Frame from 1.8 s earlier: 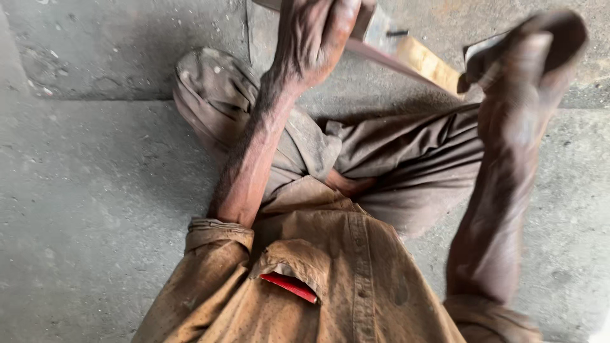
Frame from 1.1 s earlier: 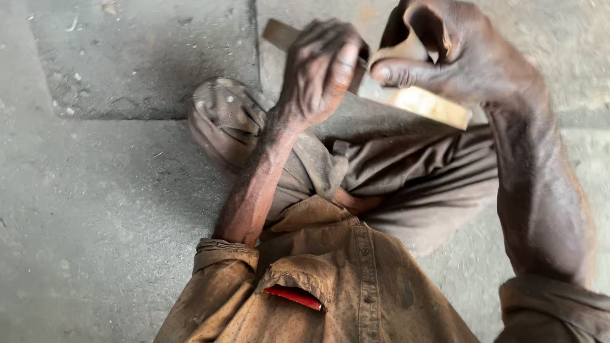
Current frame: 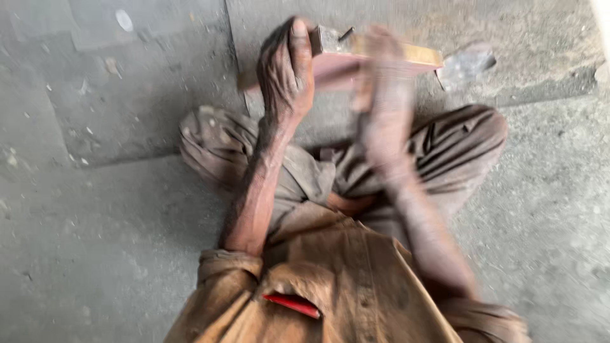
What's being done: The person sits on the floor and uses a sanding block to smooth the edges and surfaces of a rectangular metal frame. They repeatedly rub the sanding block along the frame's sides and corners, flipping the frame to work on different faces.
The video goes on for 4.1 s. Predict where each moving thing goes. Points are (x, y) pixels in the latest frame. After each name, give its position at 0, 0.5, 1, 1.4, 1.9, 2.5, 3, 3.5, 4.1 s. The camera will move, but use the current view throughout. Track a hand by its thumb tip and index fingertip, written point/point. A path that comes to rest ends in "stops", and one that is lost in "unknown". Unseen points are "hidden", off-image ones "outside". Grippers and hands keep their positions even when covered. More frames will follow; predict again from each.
rectangular metal frame with pink panel: (338, 65) (342, 50) (346, 51) (339, 57) (329, 61) (332, 65) (336, 61) (390, 50) (376, 71)
brown sandpaper piece: (367, 76) (393, 49) (394, 48) (419, 52) (457, 57) (432, 62) (431, 44) outside (434, 14)
left hand: (297, 31)/(308, 36) outside (320, 5)/(329, 3) (272, 16)/(286, 21) (250, 32)/(256, 51) (255, 39)/(270, 50) (250, 35)/(268, 43) (275, 57)/(299, 42) (370, 46)/(298, 19)
right hand: (384, 70)/(390, 33) (376, 53)/(405, 12) (395, 41)/(419, 4) (422, 35)/outside (472, 54)/(477, 28) (424, 59)/(427, 21) (450, 36)/(426, 35) outside (451, 50)/(464, 23)

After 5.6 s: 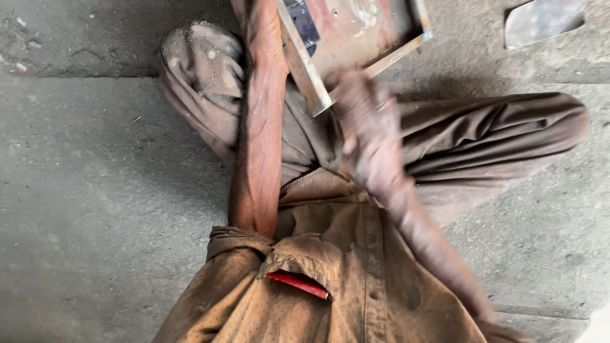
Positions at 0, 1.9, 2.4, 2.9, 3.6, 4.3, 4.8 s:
rectangular metal frame with pink panel: (348, 33) (339, 36) (356, 28) (373, 20) outside outside hidden
brown sandpaper piece: (345, 100) (397, 63) (354, 104) (397, 106) outside (368, 115) (368, 126)
right hand: (359, 93)/(373, 64) (383, 69)/(403, 37) (381, 93)/(382, 71) (391, 147)/(395, 99) (404, 81)/outside (367, 136)/(378, 98) (370, 164)/(373, 122)

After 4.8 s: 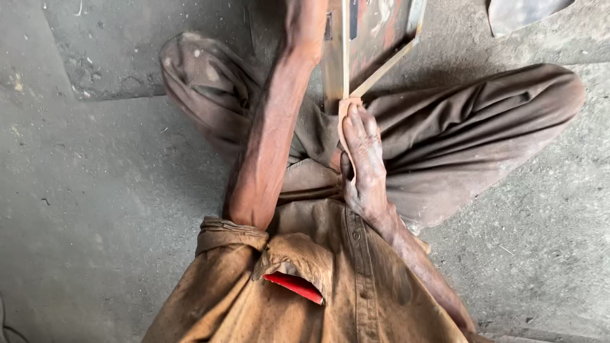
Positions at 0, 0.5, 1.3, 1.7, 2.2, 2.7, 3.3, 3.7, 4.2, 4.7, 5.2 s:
rectangular metal frame with pink panel: hidden hidden outside (373, 1) (374, 8) (347, 36) (323, 23) (313, 18) (313, 16) (312, 19) (317, 18)
brown sandpaper piece: (347, 116) (339, 112) (342, 22) (332, 72) (325, 46) (352, 147) (412, 41) outside outside outside outside
right hand: (352, 153)/(353, 113) (342, 138)/(345, 103) (352, 46)/outside (337, 90)/(333, 32) (327, 80)/(327, 25) (369, 162)/(356, 146) (407, 41)/(409, 29) outside outside outside outside

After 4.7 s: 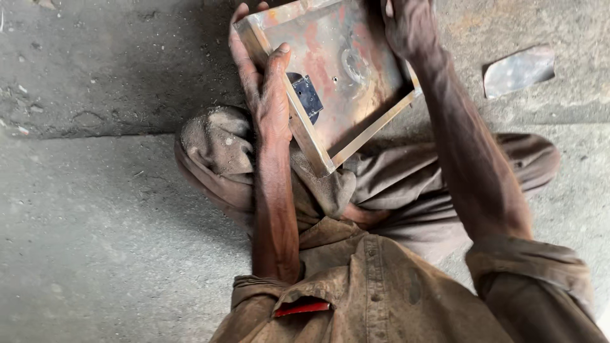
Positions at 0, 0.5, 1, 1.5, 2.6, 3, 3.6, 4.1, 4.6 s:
rectangular metal frame with pink panel: (329, 76) (333, 74) (334, 75) (336, 76) (338, 79) (341, 78) (339, 77) (345, 75) (349, 69)
brown sandpaper piece: (393, 11) (393, 2) (418, 10) (318, 26) (337, 1) (286, 21) (345, 1) (291, 37) (295, 27)
left hand: (286, 52)/(244, 14) (287, 48)/(243, 13) (284, 44)/(245, 13) (278, 45)/(264, 25) (259, 49)/(259, 23) (260, 53)/(264, 34) (249, 62)/(260, 29) (255, 57)/(277, 39) (268, 54)/(267, 35)
right hand: (386, 22)/outside (392, 5)/outside (424, 18)/outside (331, 50)/(321, 4) (333, 27)/(322, 6) (310, 37)/(295, 37) (339, 27)/(330, 5) (311, 50)/(301, 14) (324, 42)/(305, 26)

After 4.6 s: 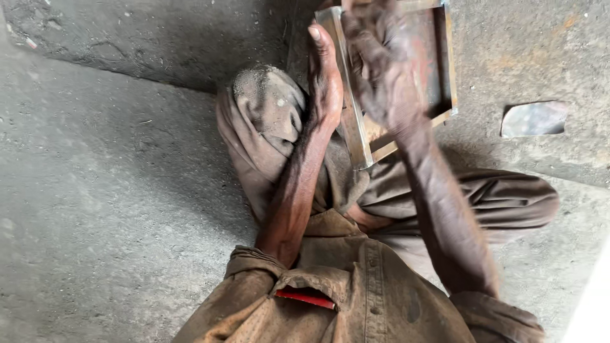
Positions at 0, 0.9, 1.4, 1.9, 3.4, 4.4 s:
rectangular metal frame with pink panel: (386, 78) (528, 131) (529, 139) (462, 116) (482, 126) (469, 115)
brown sandpaper piece: (357, 21) hidden hidden (481, 119) (490, 77) (469, 88)
left hand: (318, 40)/(316, 24) (486, 153)/(544, 110) (497, 155)/(550, 107) (499, 89)/(476, 63) (453, 143)/(459, 76) (447, 129)/(452, 60)
right hand: (380, 43)/(367, 23) (452, 167)/(442, 151) (416, 157)/(410, 136) (479, 130)/(495, 108) (489, 71)/(508, 44) (471, 87)/(487, 59)

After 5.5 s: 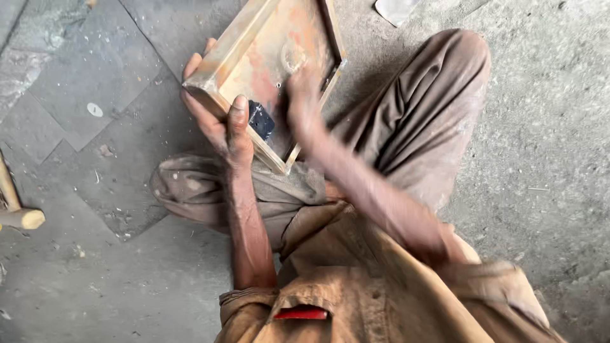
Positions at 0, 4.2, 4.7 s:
brown sandpaper piece: (297, 88) (287, 29) (296, 34)
right hand: (299, 62)/(314, 47) (285, 52)/(271, 27) (292, 35)/(285, 29)

